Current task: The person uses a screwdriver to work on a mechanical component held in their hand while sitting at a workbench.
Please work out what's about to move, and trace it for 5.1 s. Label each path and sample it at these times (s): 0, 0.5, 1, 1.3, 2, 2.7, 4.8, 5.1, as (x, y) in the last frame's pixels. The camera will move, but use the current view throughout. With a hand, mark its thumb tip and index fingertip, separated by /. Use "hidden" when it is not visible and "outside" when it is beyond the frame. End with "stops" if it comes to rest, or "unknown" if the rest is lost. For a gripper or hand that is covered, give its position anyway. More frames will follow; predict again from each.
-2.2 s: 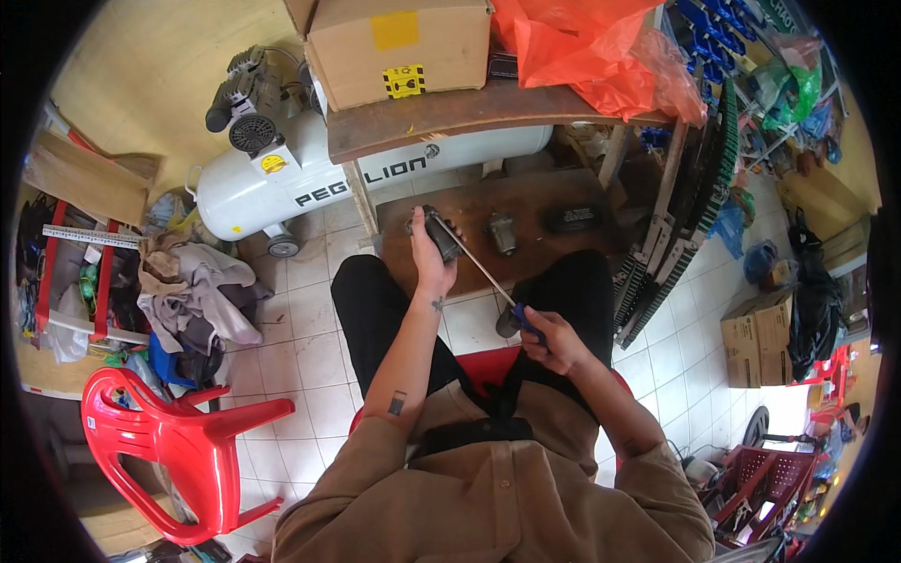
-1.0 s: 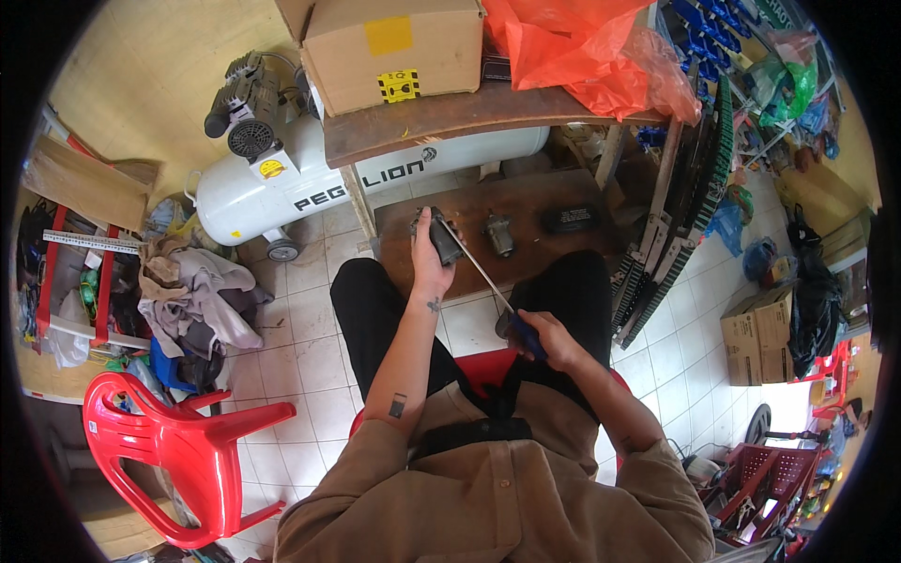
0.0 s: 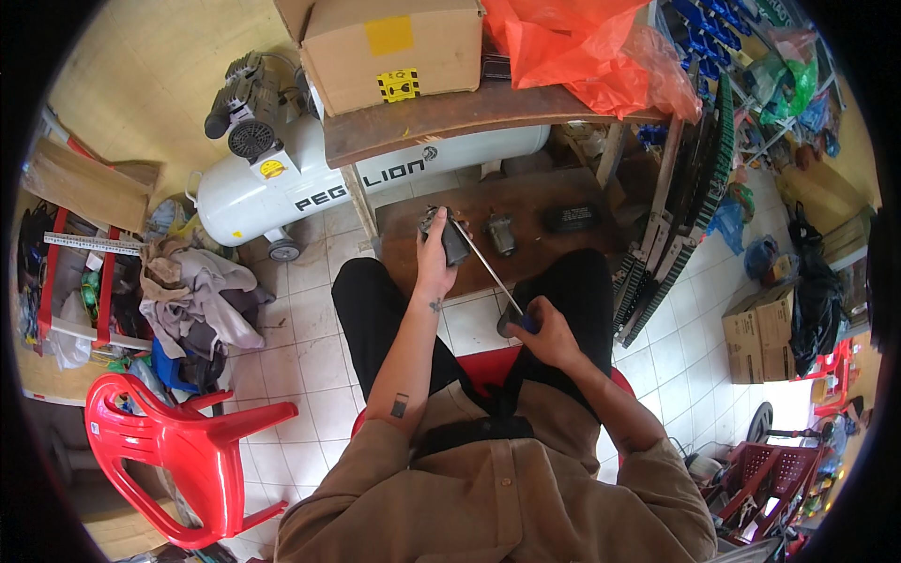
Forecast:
right hand: (514, 321)/(527, 316) (516, 321)/(517, 322) (515, 325)/(528, 312) (521, 328)/(523, 328) (510, 341)/(515, 335) (504, 333)/(505, 341) (523, 327)/(512, 325) (512, 341)/(516, 336)

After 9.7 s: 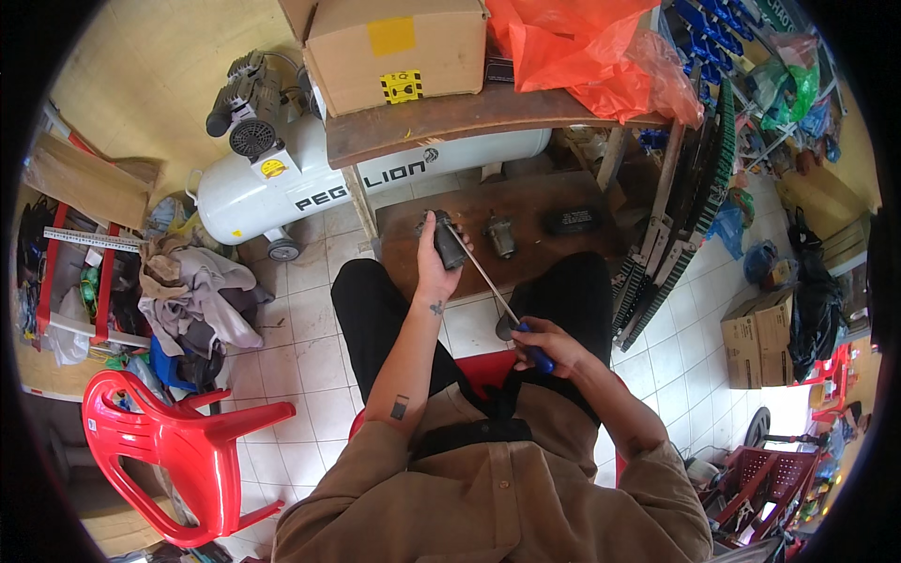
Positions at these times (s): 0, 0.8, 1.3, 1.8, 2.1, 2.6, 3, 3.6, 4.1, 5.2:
left hand: (426, 215)/(446, 221) (434, 214)/(455, 222) (436, 215)/(456, 223) (439, 216)/(460, 222) (439, 215)/(457, 223) (445, 217)/(458, 223) (448, 217)/(460, 225) (431, 214)/(451, 223) (436, 216)/(453, 222) (449, 223)/(452, 225)
right hand: (514, 329)/(510, 337) (506, 335)/(511, 345) (521, 345)/(504, 344) (506, 332)/(501, 357) (528, 318)/(508, 350) (506, 331)/(500, 352) (528, 332)/(506, 344) (507, 343)/(505, 341) (514, 333)/(503, 341) (513, 337)/(503, 342)

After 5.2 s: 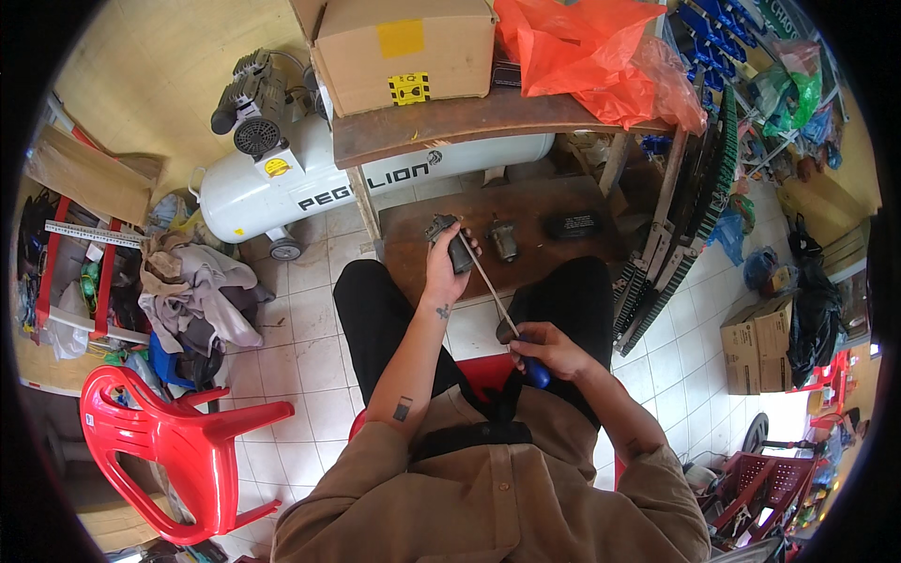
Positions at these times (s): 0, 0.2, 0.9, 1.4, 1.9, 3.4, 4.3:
long screwdriver with blue handle: (501, 307) (504, 302) (473, 202) (476, 200) (493, 195) (507, 195) (509, 226)
black cylindrical starter motor: (453, 245) (452, 245) (460, 244) (465, 245) (465, 245) (470, 246) (433, 237)
left hand: (453, 225)/(456, 227) (448, 225)/(453, 227) (462, 228)/(463, 225) (465, 229)/(470, 224) (453, 225)/(470, 224) (463, 230)/(468, 219) (413, 222)/(431, 217)
right hand: (515, 339)/(504, 343) (515, 336)/(515, 342) (477, 244)/(488, 236) (473, 237)/(481, 228) (480, 235)/(486, 230) (484, 236)/(491, 237) (479, 262)/(488, 263)

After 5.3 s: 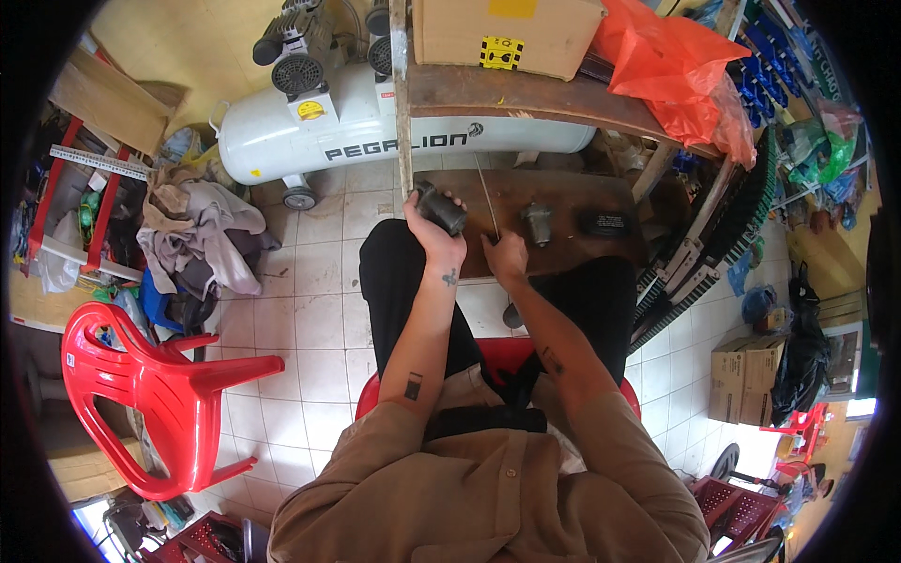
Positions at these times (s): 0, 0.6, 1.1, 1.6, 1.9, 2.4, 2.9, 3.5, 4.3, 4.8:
long screwdriver with blue handle: (491, 211) (521, 226) (564, 267) (552, 268) (551, 268) (550, 269) (543, 272) (558, 258) (569, 239) (556, 248)
black cylindrical starter motor: (439, 210) (452, 211) (474, 191) (464, 195) (461, 195) (459, 194) (445, 194) (454, 196) (471, 199) (471, 199)
silver-grey cylindrical starter motor: (538, 222) (538, 222) (538, 222) (538, 222) (538, 222) (538, 222) (538, 222) (538, 222) (530, 222) (508, 214)
left hand: (412, 193)/(432, 191) (452, 195)/(436, 192) (480, 201)/(454, 172) (468, 209)/(441, 179) (463, 208)/(440, 179) (461, 207)/(439, 177) (450, 199)/(434, 177) (490, 198)/(472, 171) (541, 226)/(519, 211) (491, 186)/(507, 199)
right hand: (483, 237)/(495, 238) (514, 246)/(522, 260) (553, 275)/(549, 285) (542, 281)/(538, 288) (541, 282)/(535, 288) (539, 281)/(533, 288) (534, 281)/(528, 283) (548, 268)/(544, 261) (553, 262)/(565, 244) (564, 276)/(554, 271)

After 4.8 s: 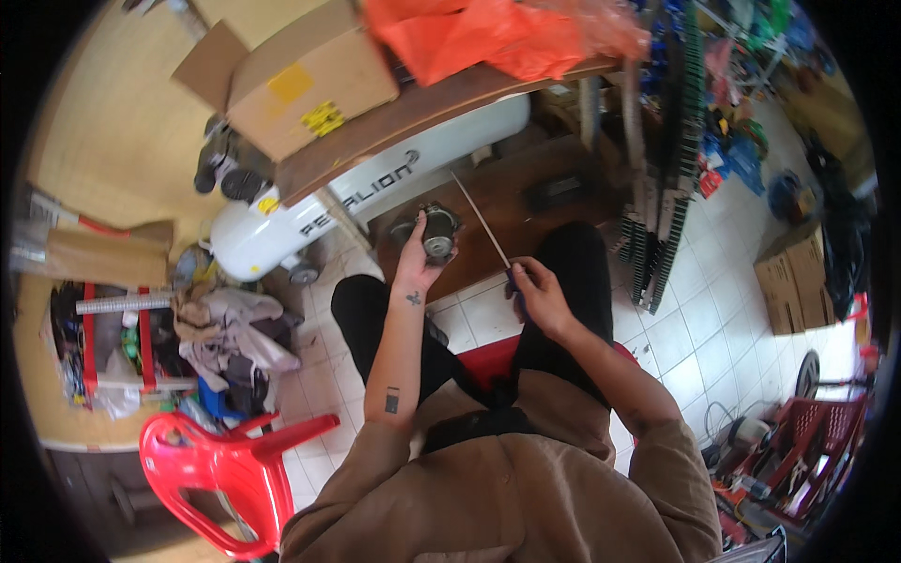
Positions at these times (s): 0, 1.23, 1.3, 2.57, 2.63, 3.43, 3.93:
long screwdriver with blue handle: (496, 245) (473, 259) (473, 258) (469, 275) (468, 276) (474, 265) (480, 265)
silver-grey cylindrical starter motor: (438, 234) (418, 226) (418, 225) (409, 237) (408, 238) (415, 238) (419, 234)
left hand: (421, 212)/(444, 216) (404, 211)/(408, 211) (405, 211)/(406, 211) (391, 213)/(408, 213) (390, 213)/(408, 213) (397, 211)/(408, 215) (397, 213)/(425, 209)
right hand: (512, 268)/(505, 266) (502, 283)/(499, 282) (504, 281)/(501, 284) (505, 284)/(503, 311) (505, 285)/(503, 311) (509, 281)/(516, 283) (498, 303)/(517, 294)

